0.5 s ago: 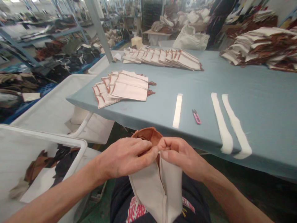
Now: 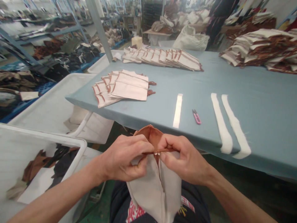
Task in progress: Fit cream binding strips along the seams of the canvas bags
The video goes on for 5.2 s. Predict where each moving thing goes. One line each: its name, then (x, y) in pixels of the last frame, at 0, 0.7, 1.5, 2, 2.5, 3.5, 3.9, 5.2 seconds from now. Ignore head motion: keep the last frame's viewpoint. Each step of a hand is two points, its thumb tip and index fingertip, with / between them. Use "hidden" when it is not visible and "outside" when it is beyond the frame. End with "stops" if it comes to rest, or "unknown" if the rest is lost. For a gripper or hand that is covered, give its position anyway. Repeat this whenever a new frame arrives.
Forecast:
cream canvas bag with brown lining: (155, 185) (154, 185) (161, 177) (168, 136) (178, 147) (166, 156) (167, 157) (174, 140)
cream binding strip: (178, 111) (178, 111) (178, 111) (178, 111) (178, 111) (177, 109) (177, 109) (192, 77)
left hand: (142, 155)/(153, 154) (160, 146)/(144, 160) (166, 147)/(149, 160) unknown
right hand: (163, 156)/(165, 159) (163, 154)/(163, 160) (167, 147)/(169, 157) (171, 146)/(175, 154) (183, 126)/(186, 120) (181, 119)/(179, 124) (180, 120)/(179, 125) unknown

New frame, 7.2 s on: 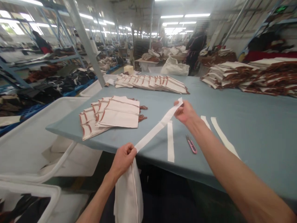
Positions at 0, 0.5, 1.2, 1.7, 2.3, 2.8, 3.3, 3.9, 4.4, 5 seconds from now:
cream canvas bag with brown lining: (129, 193) (125, 171) (128, 193) outside outside outside outside (118, 222) outside outside
cream binding strip: (170, 115) (169, 115) (166, 114) (143, 190) (139, 209) (147, 214) (137, 214) outside (153, 205) outside
cream binding strip: (148, 138) (143, 129) stops
left hand: (135, 149)/(131, 155) (131, 142)/(130, 146) (137, 157)/(132, 166) (140, 211)/(153, 179) (157, 220)/(167, 221) outside (103, 210)/outside outside (127, 216)/(132, 206) outside

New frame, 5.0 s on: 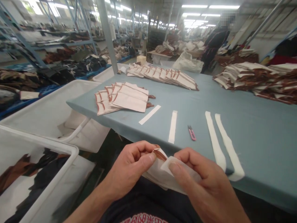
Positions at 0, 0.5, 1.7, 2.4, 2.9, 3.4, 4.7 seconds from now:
cream canvas bag with brown lining: (159, 174) (157, 167) (150, 167) (151, 161) (152, 189) (147, 194) (124, 190)
cream binding strip: (171, 166) (169, 157) (161, 155) (155, 153) (151, 169) (155, 186) (131, 199)
left hand: (159, 155)/(162, 159) (160, 152)/(163, 155) (151, 149)/(156, 154) (151, 155)/(154, 155) (145, 156)/(152, 161) (149, 159)/(150, 163) (134, 167)/(133, 174)
right hand: (168, 160)/(172, 175) (163, 151)/(166, 161) (157, 151)/(160, 159) (154, 154)/(162, 165) (150, 156)/(156, 168) (148, 159)/(157, 171) (142, 161)/(142, 170)

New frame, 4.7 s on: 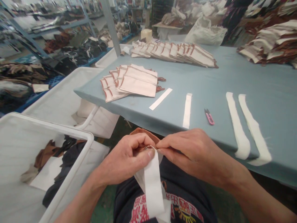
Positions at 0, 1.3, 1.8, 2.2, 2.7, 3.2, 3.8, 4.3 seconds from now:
cream canvas bag with brown lining: (145, 173) (159, 174) (160, 170) (162, 178) (163, 172) (170, 177) (169, 177) (168, 181)
cream binding strip: (153, 183) (170, 182) (168, 176) (175, 175) (175, 182) (183, 182) (182, 184) (183, 194)
left hand: (153, 151)/(152, 158) (164, 146)/(165, 153) (162, 144)/(161, 149) (161, 145)/(162, 151) (164, 152)/(168, 156) (171, 157)/(176, 157) (180, 149)/(164, 160) (183, 165)/(164, 175)
right hand: (161, 146)/(161, 155) (171, 149)/(177, 153) (168, 146)/(173, 153) (170, 145)/(176, 154) (174, 155)/(177, 158) (182, 156)/(183, 159) (186, 155)/(187, 162) (184, 161)/(188, 173)

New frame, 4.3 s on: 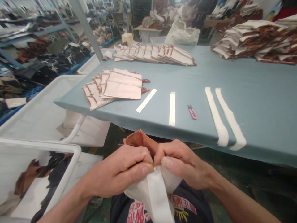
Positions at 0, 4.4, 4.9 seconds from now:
cream canvas bag with brown lining: (145, 186) (106, 153) (66, 127)
cream binding strip: (159, 195) (23, 140) hidden
left hand: (156, 168)/(143, 179) (26, 134)/(38, 142) unknown

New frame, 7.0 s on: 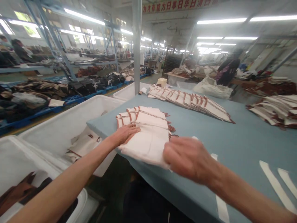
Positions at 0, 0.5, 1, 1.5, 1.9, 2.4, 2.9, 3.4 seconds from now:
cream canvas bag with brown lining: (146, 146) (167, 174) outside outside outside outside outside outside
left hand: (135, 136)/(140, 132) (136, 136)/(140, 129) (184, 209)/(195, 211) outside outside outside outside unknown

